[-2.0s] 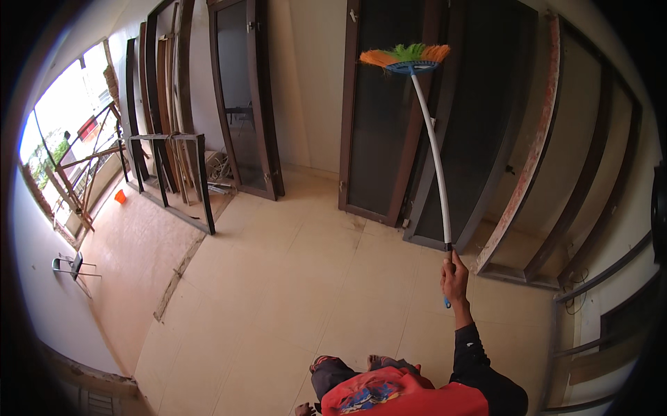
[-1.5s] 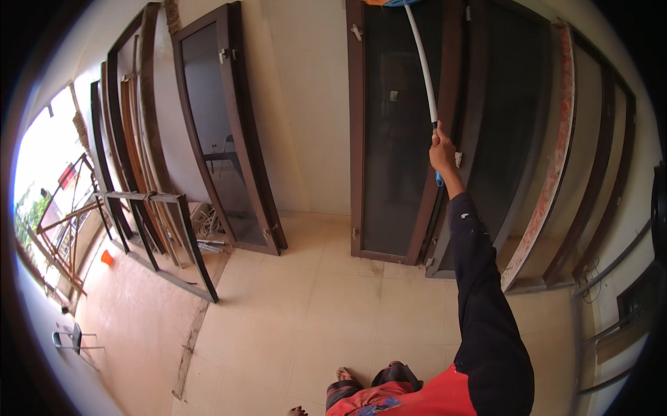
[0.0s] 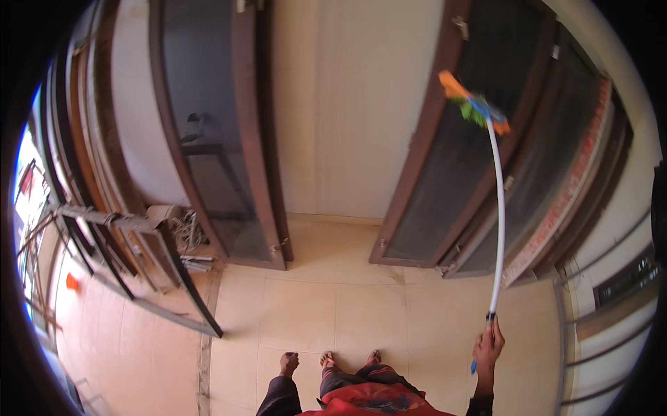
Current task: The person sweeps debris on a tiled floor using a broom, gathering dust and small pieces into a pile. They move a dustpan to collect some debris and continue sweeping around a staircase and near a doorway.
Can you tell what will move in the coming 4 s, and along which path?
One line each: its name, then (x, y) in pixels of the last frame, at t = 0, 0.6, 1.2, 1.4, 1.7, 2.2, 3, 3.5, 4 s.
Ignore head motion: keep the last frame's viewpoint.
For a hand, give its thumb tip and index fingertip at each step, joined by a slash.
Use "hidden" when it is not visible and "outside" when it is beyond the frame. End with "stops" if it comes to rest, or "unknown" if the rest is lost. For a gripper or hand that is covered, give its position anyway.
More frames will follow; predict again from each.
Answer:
broom with orange and green bristles: (500, 192) (541, 156) (449, 279) (433, 315) (432, 322) (400, 300) (377, 288) (383, 299) (420, 273)
left hand: (295, 353)/(297, 358) (310, 376)/(309, 378) (313, 391)/(310, 392) (317, 379)/(312, 379) (312, 371)/(309, 370) (258, 347)/(257, 348) (279, 291)/(279, 291) (279, 290)/(280, 291) (269, 293)/(269, 295)
right hand: (488, 331)/(492, 319) (537, 197)/(536, 187) (443, 355)/(448, 346) (433, 358)/(434, 354) (420, 372)/(421, 369) (369, 325)/(372, 324) (369, 326)/(370, 325) (370, 339)/(371, 340) (392, 336)/(401, 331)

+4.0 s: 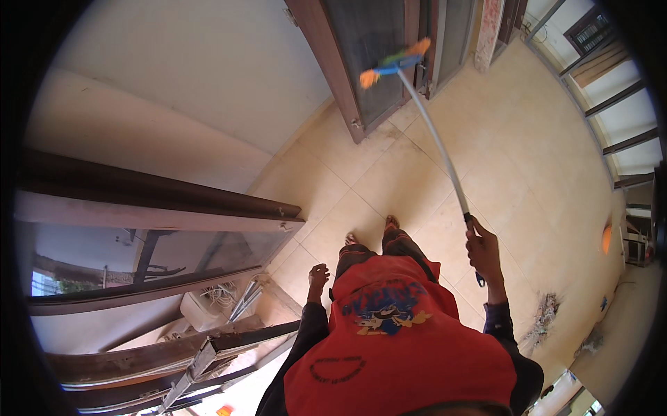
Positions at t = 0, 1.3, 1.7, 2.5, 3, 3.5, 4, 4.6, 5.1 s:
broom with orange and green bristles: (440, 146) (432, 143) (434, 125) outside hidden (440, 31) (441, 72) outside hidden
left hand: (325, 265)/(325, 265) (332, 237)/(331, 235) (316, 229)/(318, 229) (313, 221)/(320, 221) (310, 211)/(318, 212) (310, 219)/(315, 221) (314, 209)/(320, 208) (315, 229)/(321, 230) (318, 239)/(321, 240)
right hand: (468, 234)/(469, 218) (435, 191)/(432, 196) (454, 219)/(452, 212) (559, 286)/(567, 210) outside (447, 165)/(450, 151) (428, 197)/(436, 182) (460, 145)/(472, 121) (562, 121)/(568, 97)

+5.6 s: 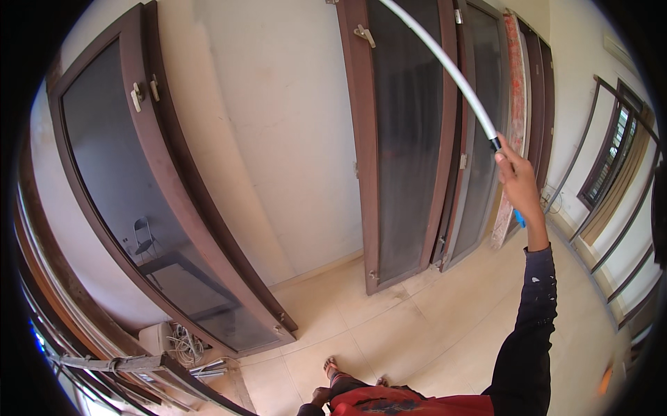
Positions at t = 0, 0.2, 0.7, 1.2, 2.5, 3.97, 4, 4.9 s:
broom with orange and green bristles: (450, 68) (437, 112) (404, 195) (409, 334) (418, 340) (395, 340) (396, 341) (510, 351)
left hand: (330, 395)/(329, 394) (325, 389)/(326, 390) (332, 384)/(331, 384) (334, 408)/(332, 405) (326, 404)/(327, 405) (292, 392)/(292, 392) (291, 388)/(292, 388) (342, 340)/(344, 342)
right hand: (501, 156)/(501, 136) (490, 229)/(493, 208) (435, 313)/(439, 298) (439, 388)/(440, 379) (447, 398)/(449, 390) (432, 371)/(429, 364) (430, 366)/(427, 361) (517, 359)/(515, 354)

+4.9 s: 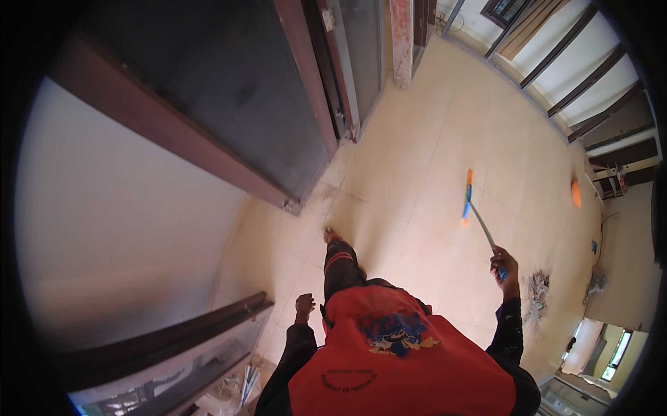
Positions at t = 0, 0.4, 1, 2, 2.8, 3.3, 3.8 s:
broom with orange and green bristles: (483, 226) (439, 151) (388, 84) (356, 58) stops
brown-framed glass door panel: (224, 73) (224, 73) (224, 73) (224, 73) (167, 28) (192, 29) outside
left hand: (311, 295)/(313, 295) (270, 238)/(270, 237) (298, 226)/(299, 229) (128, 166)/(127, 165) (83, 105)/(90, 117) (86, 107)/(93, 117) (98, 88)/(96, 101)
right hand: (500, 254)/(496, 247) (461, 139)/(450, 138) (387, 35)/(382, 42) outside outside outside outside

